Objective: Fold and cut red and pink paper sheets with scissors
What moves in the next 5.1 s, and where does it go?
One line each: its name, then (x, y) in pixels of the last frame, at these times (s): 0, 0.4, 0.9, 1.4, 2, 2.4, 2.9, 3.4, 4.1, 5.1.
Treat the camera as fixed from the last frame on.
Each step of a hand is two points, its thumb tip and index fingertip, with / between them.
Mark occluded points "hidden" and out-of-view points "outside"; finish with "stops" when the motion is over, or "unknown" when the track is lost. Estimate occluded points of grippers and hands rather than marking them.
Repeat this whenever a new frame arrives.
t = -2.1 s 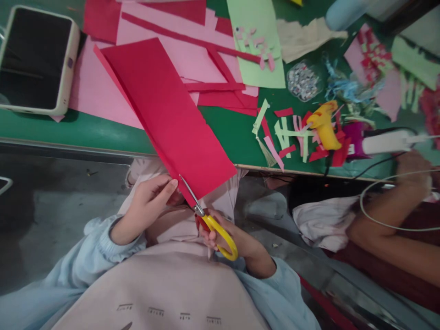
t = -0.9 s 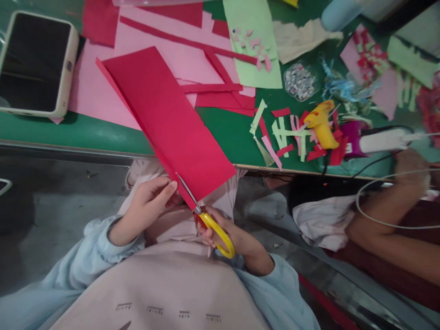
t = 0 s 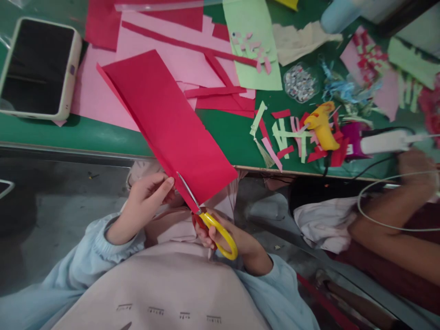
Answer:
red paper sheet: (168, 126) (170, 127) (169, 127) (171, 130) (174, 132) (176, 133) (177, 134) (178, 136) (180, 137) (182, 138)

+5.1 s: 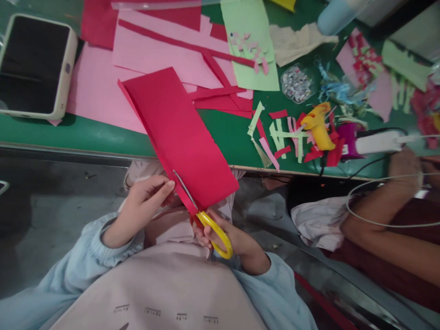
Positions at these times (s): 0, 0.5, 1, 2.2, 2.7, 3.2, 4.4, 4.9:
red paper sheet: (179, 138) (179, 137) (177, 138) (179, 141) (180, 143) (180, 143) (176, 138) (182, 146)

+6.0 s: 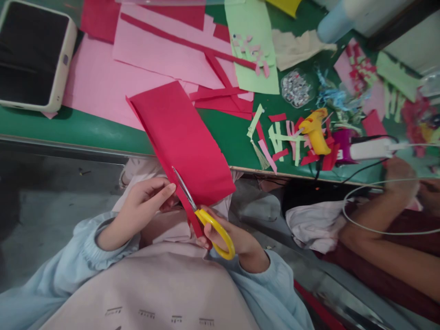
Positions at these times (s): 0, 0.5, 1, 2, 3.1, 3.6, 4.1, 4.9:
red paper sheet: (183, 144) (182, 144) (185, 146) (183, 146) (188, 138) (188, 148) (188, 148) (189, 151)
left hand: (176, 186)/(172, 203) (176, 185)/(172, 202) (172, 177)/(166, 193) (173, 180)/(168, 196) (176, 182)/(172, 198) (176, 183)/(173, 198) (179, 184)/(172, 199) (174, 180)/(169, 195)

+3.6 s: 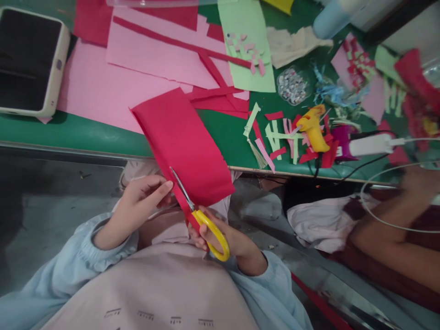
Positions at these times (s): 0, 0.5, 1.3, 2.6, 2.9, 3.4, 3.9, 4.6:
red paper sheet: (184, 148) (184, 149) (185, 152) (188, 154) (190, 155) stops
left hand: (172, 184)/(170, 199) (175, 185)/(169, 201) (170, 182)/(166, 196) (171, 183)/(167, 198) (173, 183)/(169, 200) (174, 183)/(170, 199) (174, 184)/(169, 200) (168, 173)/(163, 190)
right hand: (199, 204)/(194, 232) (193, 212)/(191, 222) (202, 225)/(194, 234) unknown

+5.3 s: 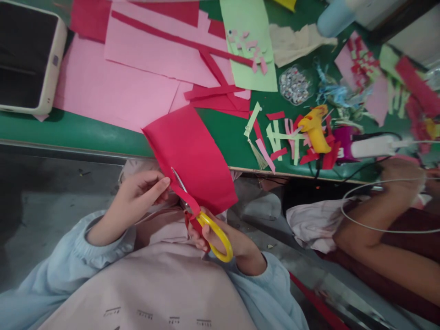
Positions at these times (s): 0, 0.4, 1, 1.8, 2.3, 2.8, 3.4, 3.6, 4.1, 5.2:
left hand: (172, 180)/(167, 197) (173, 181)/(168, 196) (173, 182)/(168, 197) (174, 184)/(167, 201) (174, 184)/(168, 202) (173, 185)/(168, 201) (170, 173)/(162, 189) (174, 177)/(166, 194) stops
right hand: (202, 210)/(192, 229) (203, 208)/(191, 226) (203, 214)/(196, 232) (202, 216)/(194, 228) (199, 210)/(191, 226) (202, 201)/(190, 223) (202, 202)/(192, 227) (205, 227)/(195, 235) (198, 217)/(196, 232) (206, 224)/(196, 233)

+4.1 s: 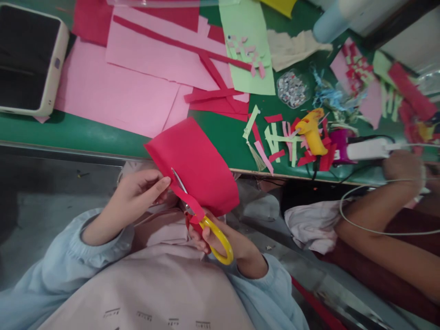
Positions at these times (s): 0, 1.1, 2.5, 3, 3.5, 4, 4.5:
yellow-handled scissors: (201, 218) (203, 219) hidden (200, 210) (197, 209) stops
right hand: (197, 219)/(196, 234) (206, 226)/(196, 234) unknown

